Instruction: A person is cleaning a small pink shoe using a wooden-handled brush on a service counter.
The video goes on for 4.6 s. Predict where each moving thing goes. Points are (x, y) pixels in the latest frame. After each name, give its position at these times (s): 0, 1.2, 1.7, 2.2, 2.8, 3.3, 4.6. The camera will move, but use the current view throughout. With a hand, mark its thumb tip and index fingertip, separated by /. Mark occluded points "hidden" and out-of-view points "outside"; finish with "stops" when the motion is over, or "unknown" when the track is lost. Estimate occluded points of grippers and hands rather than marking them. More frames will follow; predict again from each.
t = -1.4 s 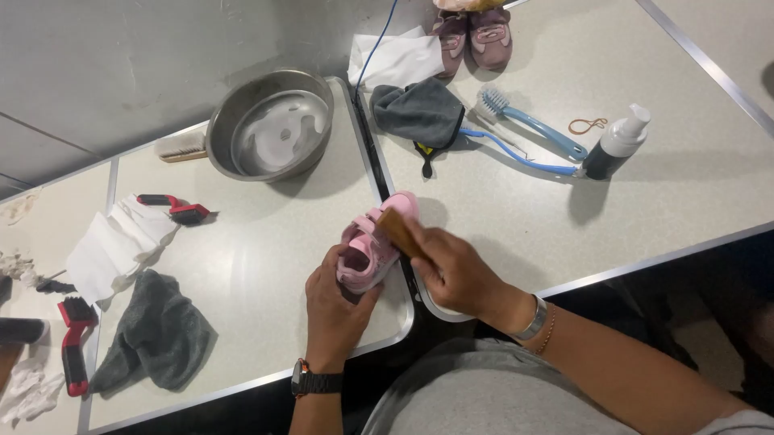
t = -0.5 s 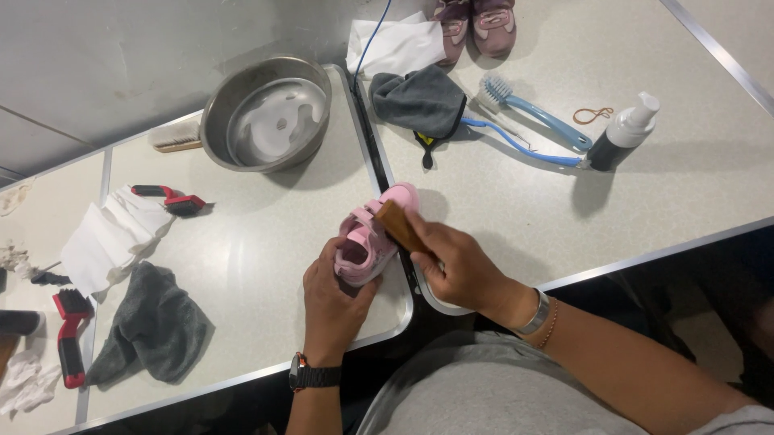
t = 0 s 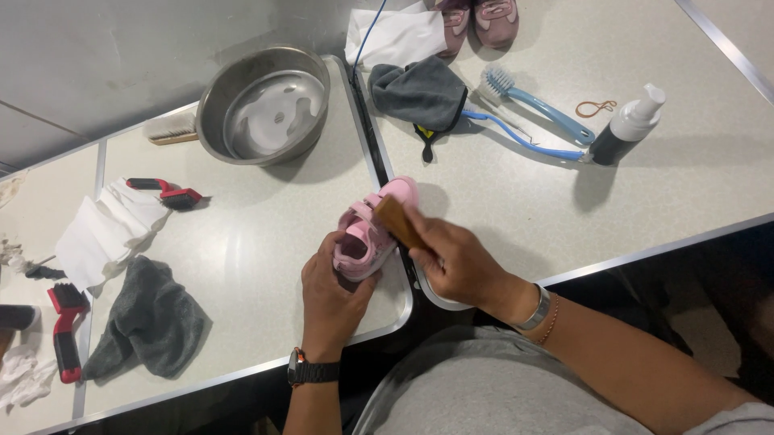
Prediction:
wooden brush with black bristles: (400, 226) (378, 272) (387, 251) (394, 234) (393, 234) (401, 218) (391, 234)
right hand: (410, 254)/(400, 210) (401, 287)/(375, 258) (405, 276)/(387, 236) (410, 262)/(397, 219) (407, 262)/(396, 217) (412, 249)/(409, 203) (408, 263)/(402, 219)

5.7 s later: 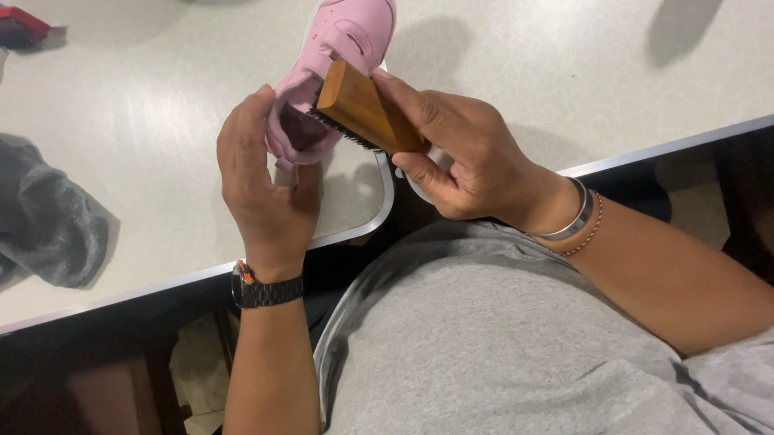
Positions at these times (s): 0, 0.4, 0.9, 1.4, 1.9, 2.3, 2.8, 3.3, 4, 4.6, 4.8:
small pink shoe: (329, 73) (326, 71) (325, 79) (327, 85) (334, 88) (329, 94) (332, 103) stops
wooden brush with black bristles: (365, 110) (362, 116) (387, 64) (398, 51) (403, 55) (392, 68) (398, 76) (399, 80) (390, 90) (389, 81) (385, 85)
left hand: (315, 133)/(267, 97) (318, 138)/(271, 98) (307, 143)/(271, 99) (325, 159)/(280, 106) (325, 156)/(295, 110) (331, 162)/(300, 115) (332, 168)/(304, 119) (331, 164)/(307, 119) (325, 163)/(311, 111) stops
right hand: (393, 154)/(388, 81) (388, 158)/(377, 91) (406, 113)/(413, 35) (414, 103)/(430, 20) (418, 105)/(435, 20) (408, 113)/(416, 33) (410, 110)/(421, 35) (414, 108)/(415, 42) (403, 123)/(404, 57) (407, 118)/(410, 43) (405, 124)/(403, 48)

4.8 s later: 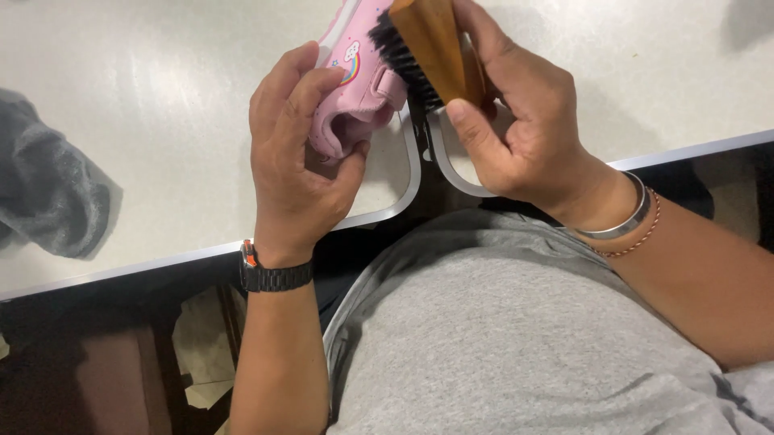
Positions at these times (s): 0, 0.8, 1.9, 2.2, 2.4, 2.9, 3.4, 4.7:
small pink shoe: (363, 70) (362, 74) (375, 44) (367, 52) (368, 72) (386, 46) (382, 65) (380, 55)
wooden brush with black bristles: (429, 52) (441, 59) (384, 101) (390, 63) outside (328, 142) outside (395, 11)
left hand: (352, 138)/(340, 76) (351, 133)/(338, 75) (369, 133)/(309, 59) (367, 139)/(297, 58) (370, 142)/(305, 57) (375, 139)/(340, 64) (394, 161)/(338, 56) (388, 149)/(333, 55)
right hand: (448, 100)/(456, 9) (450, 90)/(453, 63) (411, 138)/(380, 49) (419, 114)/outside (455, 22)/outside (365, 180)/(296, 126) (429, 41)/outside (425, 69)/outside

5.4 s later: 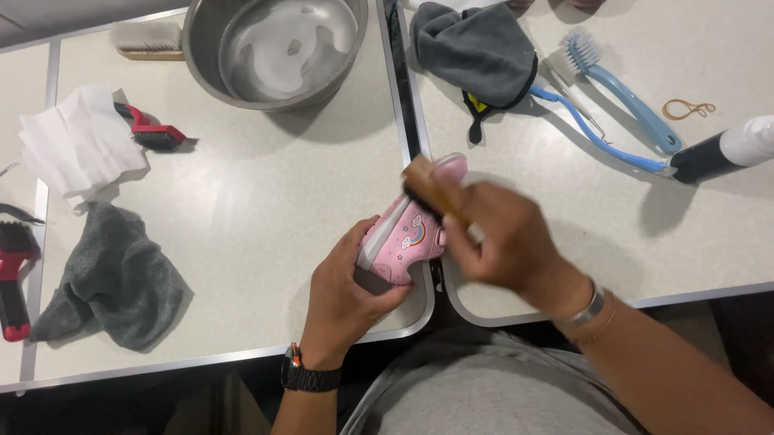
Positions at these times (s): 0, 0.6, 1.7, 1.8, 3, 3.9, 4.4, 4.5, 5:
small pink shoe: (408, 230) (409, 231) (375, 285) (376, 289) (441, 274) (445, 285) (429, 270) (428, 277) (405, 273)
wooden brush with black bristles: (434, 193) (455, 155) (443, 233) (451, 234) (513, 217) (474, 280) (439, 343) (497, 244) (480, 304)
left hand: (408, 284)/(378, 220) (407, 287)/(377, 223) (410, 314)/(341, 248) (415, 321)/(353, 250) (487, 308)/(433, 225) (481, 307)/(436, 227) (466, 324)/(420, 232) (473, 305)/(424, 227) (451, 299)/(405, 229)
right hand: (455, 216)/(440, 173) (468, 181)/(460, 129) (471, 255)/(446, 199) (481, 254)/(449, 198) (513, 242)/(523, 177) (490, 289)/(487, 249) (484, 346)/(453, 318) (501, 271)/(510, 210) (497, 308)/(489, 271)

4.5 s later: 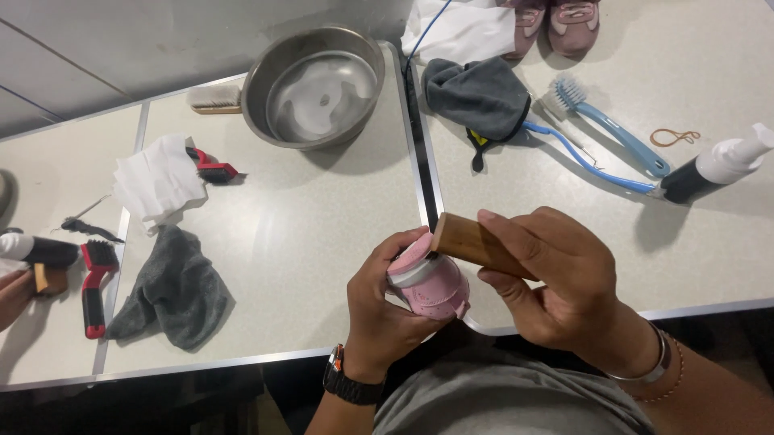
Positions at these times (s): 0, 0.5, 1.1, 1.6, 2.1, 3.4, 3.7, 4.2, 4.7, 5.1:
small pink shoe: (428, 278) (409, 276) (397, 268) (382, 255) (389, 255) (408, 270) (402, 240) (438, 208) (462, 218) (462, 216)
wooden brush with black bristles: (479, 245) (468, 296) (480, 263) (481, 225) (440, 265) (429, 154) (457, 312) (517, 189) (532, 157) (524, 161)
left hand: (468, 303)/(424, 236) (449, 299)/(410, 239) (433, 308)/(383, 232) (395, 293)/(362, 225) (414, 283)/(390, 220) (403, 218)/(420, 205) (374, 202)/(381, 198) (421, 214)/(384, 203) (473, 249)/(440, 211) (458, 270)/(428, 209)
right hand: (484, 268)/(487, 217) (485, 302)/(471, 266) (490, 284)/(483, 238) (492, 250)/(484, 201) (449, 277)/(434, 247) (435, 169)/(429, 135) (482, 312)/(437, 294) (531, 196)/(519, 173) (543, 157)/(531, 148) (528, 172)/(528, 137)

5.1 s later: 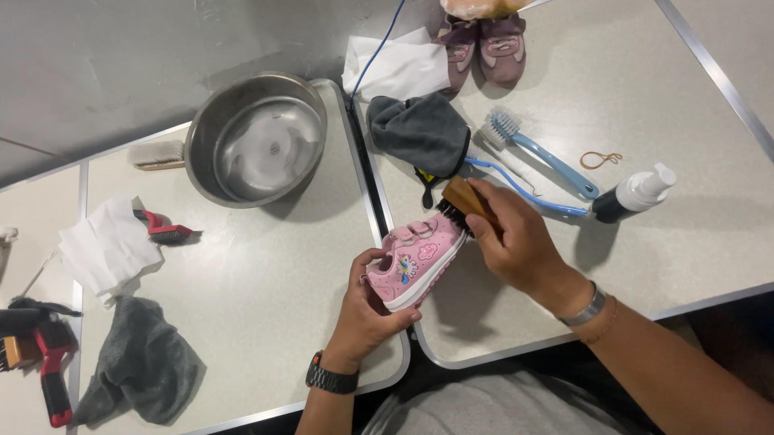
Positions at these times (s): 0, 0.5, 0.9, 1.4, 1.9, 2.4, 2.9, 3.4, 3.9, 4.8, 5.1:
small pink shoe: (417, 260) (417, 259) (421, 258) (415, 254) (417, 255) (417, 259) (417, 254) (413, 250) (421, 250) (438, 248) (431, 253)
wooden brush with black bristles: (466, 207) (460, 199) (409, 298) (395, 318) (401, 310) (401, 333) (401, 315) (402, 289) (399, 320) (510, 222) (462, 211)
left hand: (418, 314)/(386, 254) (422, 319)/(389, 272) (421, 321)/(391, 275) (411, 304)/(391, 274) (420, 304)/(392, 273) (430, 315)/(398, 274) (423, 310)/(395, 275) (427, 307)/(387, 265) (418, 305)/(394, 267) (441, 320)/(410, 260) (433, 302)/(398, 249)
right hand: (470, 219)/(468, 182) (473, 212)/(462, 181) (417, 320)/(391, 292) (410, 337)/(383, 312) (413, 331)/(393, 308) (414, 353)/(383, 324) (413, 338)/(386, 311) (414, 311)/(390, 282) (407, 336)/(378, 316) (518, 229)/(516, 190) (474, 222)/(468, 181)

